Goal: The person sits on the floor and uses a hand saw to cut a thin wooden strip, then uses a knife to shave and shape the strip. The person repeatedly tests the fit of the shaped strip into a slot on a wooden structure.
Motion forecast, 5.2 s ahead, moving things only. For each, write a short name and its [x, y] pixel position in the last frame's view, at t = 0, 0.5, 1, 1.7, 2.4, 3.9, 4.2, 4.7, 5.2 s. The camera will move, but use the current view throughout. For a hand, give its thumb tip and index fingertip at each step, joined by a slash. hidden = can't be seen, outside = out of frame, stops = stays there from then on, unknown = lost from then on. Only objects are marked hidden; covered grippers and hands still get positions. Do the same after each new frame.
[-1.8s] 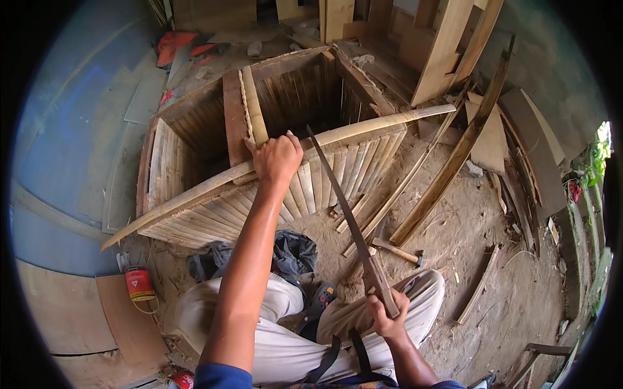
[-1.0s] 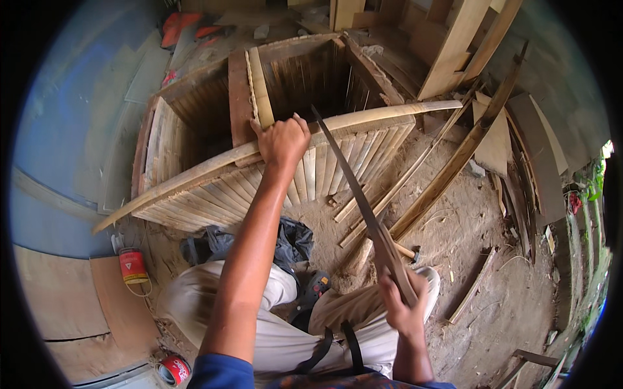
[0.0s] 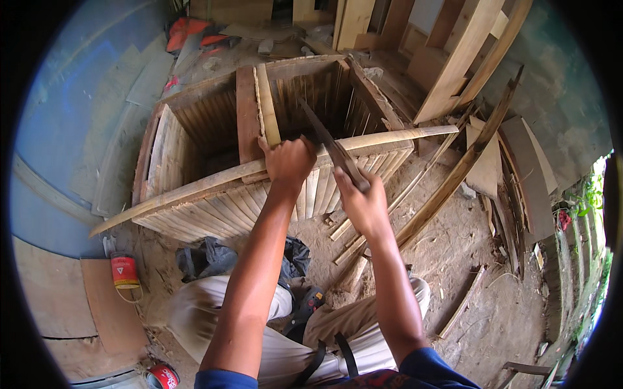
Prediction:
hand saw with wooden handle: [333, 148] [338, 157] [359, 229] [350, 211] [333, 175] [384, 240] [381, 234] [359, 218] [354, 211]
long thin bamboo strip: [277, 159] [283, 160] [285, 160] [285, 158] [285, 162] [304, 146] [307, 141] [300, 144] [292, 150]
left hand: [304, 137]/[299, 156] [303, 140]/[298, 161] [302, 138]/[296, 158] [304, 141]/[294, 160] [306, 148]/[297, 164] [321, 150]/[313, 144] [325, 137]/[306, 139] [311, 126]/[295, 140] [313, 130]/[300, 147]
right hand: [340, 170]/[341, 186] [344, 186]/[342, 193] [373, 290]/[366, 286] [357, 259]/[353, 261] [328, 218]/[329, 228] [364, 316]/[362, 316] [361, 307]/[363, 311] [350, 284]/[349, 291] [344, 278]/[346, 284]

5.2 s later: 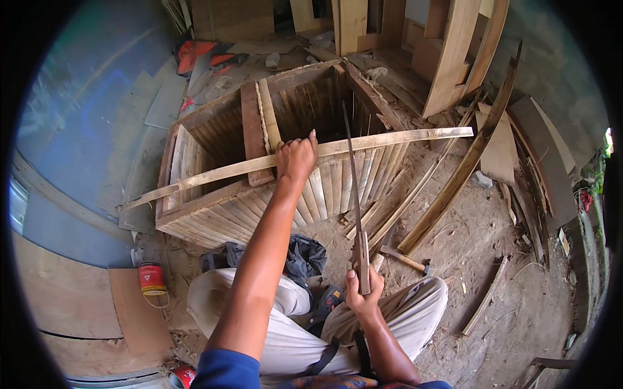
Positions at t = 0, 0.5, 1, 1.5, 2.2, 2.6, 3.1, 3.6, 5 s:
hand saw with wooden handle: [356, 204] [348, 205] [351, 206] [348, 213] [350, 219] [342, 187] [348, 213] [353, 227] [358, 223]
left hand: [313, 134]/[305, 151] [313, 137]/[307, 150] [324, 142]/[310, 152] [326, 149]/[312, 153] [328, 153]/[314, 155] [323, 142]/[313, 153] [318, 138]/[312, 155] stops
right hand: [350, 270]/[353, 276] [348, 269]/[348, 275] [350, 267]/[352, 274] [346, 274]/[348, 280] [353, 280]/[354, 287] [341, 236]/[342, 245] [347, 274]/[345, 279] [353, 298]/[352, 298] [363, 291]/[362, 292]

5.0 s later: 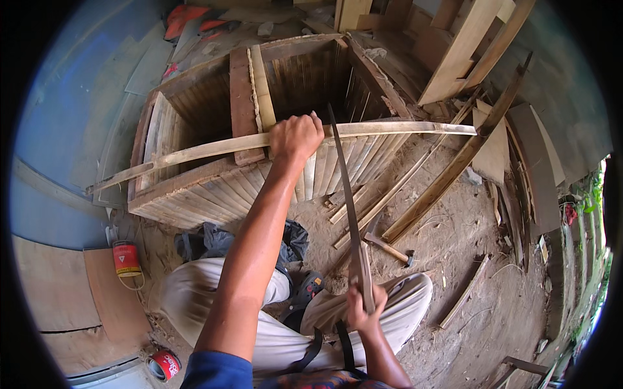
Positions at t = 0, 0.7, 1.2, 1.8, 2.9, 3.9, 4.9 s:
hand saw with wooden handle: [351, 214] [345, 180] [349, 218] [348, 216] [350, 185] [332, 115] [357, 192]
left hand: [314, 115]/[305, 135] [313, 115]/[304, 134] [313, 116]/[305, 136] [312, 117]/[304, 138] [312, 114]/[304, 133] [314, 118]/[305, 137] [317, 161]/[296, 132]
right hand: [353, 288]/[351, 289] [345, 235]/[342, 238] [354, 290]/[350, 289] [350, 294]/[348, 293] [357, 255]/[354, 258] [337, 156]/[335, 162] [351, 260]/[351, 267]

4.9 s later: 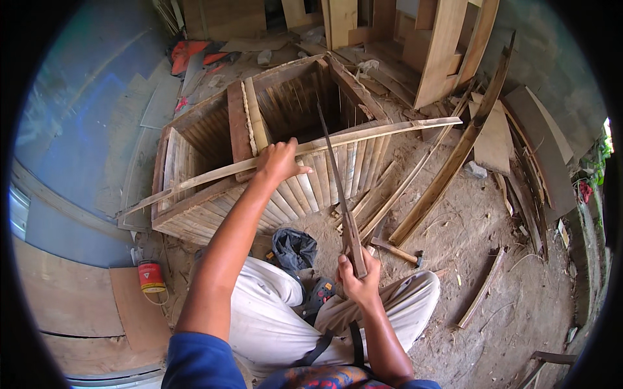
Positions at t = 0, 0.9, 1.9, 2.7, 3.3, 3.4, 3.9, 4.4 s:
hand saw with wooden handle: [342, 194] [335, 202] [332, 189] [338, 231] [373, 211] [379, 221] [374, 216] [331, 205]
long thin bamboo strip: [289, 151] [277, 158] [284, 155] [285, 157] [284, 153] [288, 152] [285, 150] [282, 152]
left hand: [310, 174]/[290, 150] [322, 169]/[298, 156] [321, 167]/[295, 156] [322, 167]/[297, 157] [312, 157]/[305, 144] [311, 155]/[305, 145] [306, 133]/[294, 139] [300, 127]/[295, 141]
right hand: [342, 256]/[343, 264] [338, 258]/[339, 264] [336, 235]/[336, 241] [339, 289]/[339, 285] [362, 281]/[362, 283] [365, 291]/[366, 294] [363, 288]/[367, 292] [329, 269]/[333, 275]

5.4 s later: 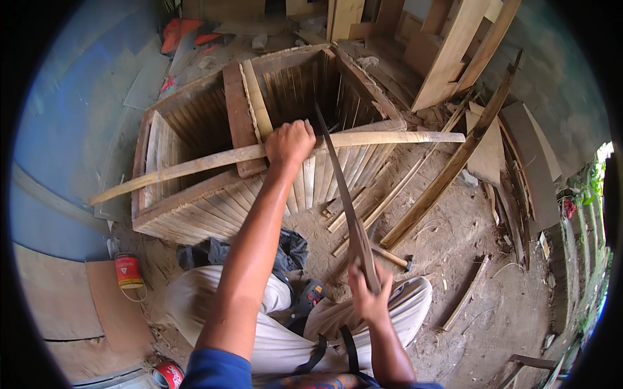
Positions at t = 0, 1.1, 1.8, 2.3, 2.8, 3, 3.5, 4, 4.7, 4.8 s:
hand saw with wooden handle: [348, 202] [374, 199] [399, 245] [369, 239] [293, 234] [294, 224] [291, 227] [320, 222] [300, 226] [300, 225]
long thin bamboo strip: [282, 147] [281, 146] [267, 141] [235, 153] [229, 159] [229, 164] [233, 171] [242, 165] stops
left hand: [306, 122]/[301, 135] [310, 120]/[302, 133] [290, 146]/[284, 130] [234, 158]/[224, 153] [236, 140]/[230, 157] [237, 150]/[233, 165] [246, 159]/[234, 166] [251, 149]/[242, 152] [251, 177]/[232, 153] [251, 177]/[231, 152]
right hand: [351, 269]/[351, 274] [360, 271]/[360, 269] [381, 313]/[380, 313] [357, 314]/[358, 311] [303, 301]/[308, 304] [300, 298]/[307, 301] [299, 299]/[305, 301] [317, 295]/[322, 300] [304, 292]/[307, 294] [304, 292]/[307, 294]

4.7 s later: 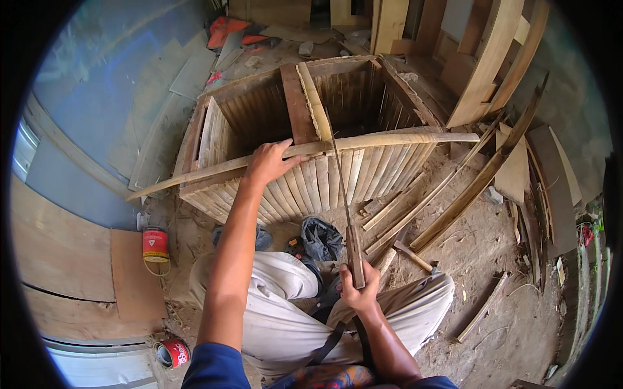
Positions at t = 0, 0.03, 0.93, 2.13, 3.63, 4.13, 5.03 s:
hand saw with wooden handle: [347, 206] [346, 206] [355, 191] [349, 185] [400, 234] [403, 255] [397, 267]
long thin bamboo strip: [299, 150] [299, 149] [301, 145] [299, 144] [292, 148] [292, 150] [299, 177]
left hand: [304, 159]/[288, 137] [305, 159]/[288, 136] [306, 111]/[290, 108] [282, 144]/[271, 147] [283, 149]/[258, 160] [282, 156]/[255, 166] [299, 178]/[274, 177]
right hand: [342, 268]/[344, 271] [342, 268]/[344, 271] [352, 253]/[355, 258] [353, 242]/[354, 248] [375, 248]/[379, 254] [366, 262]/[378, 261] [378, 195]/[394, 201]

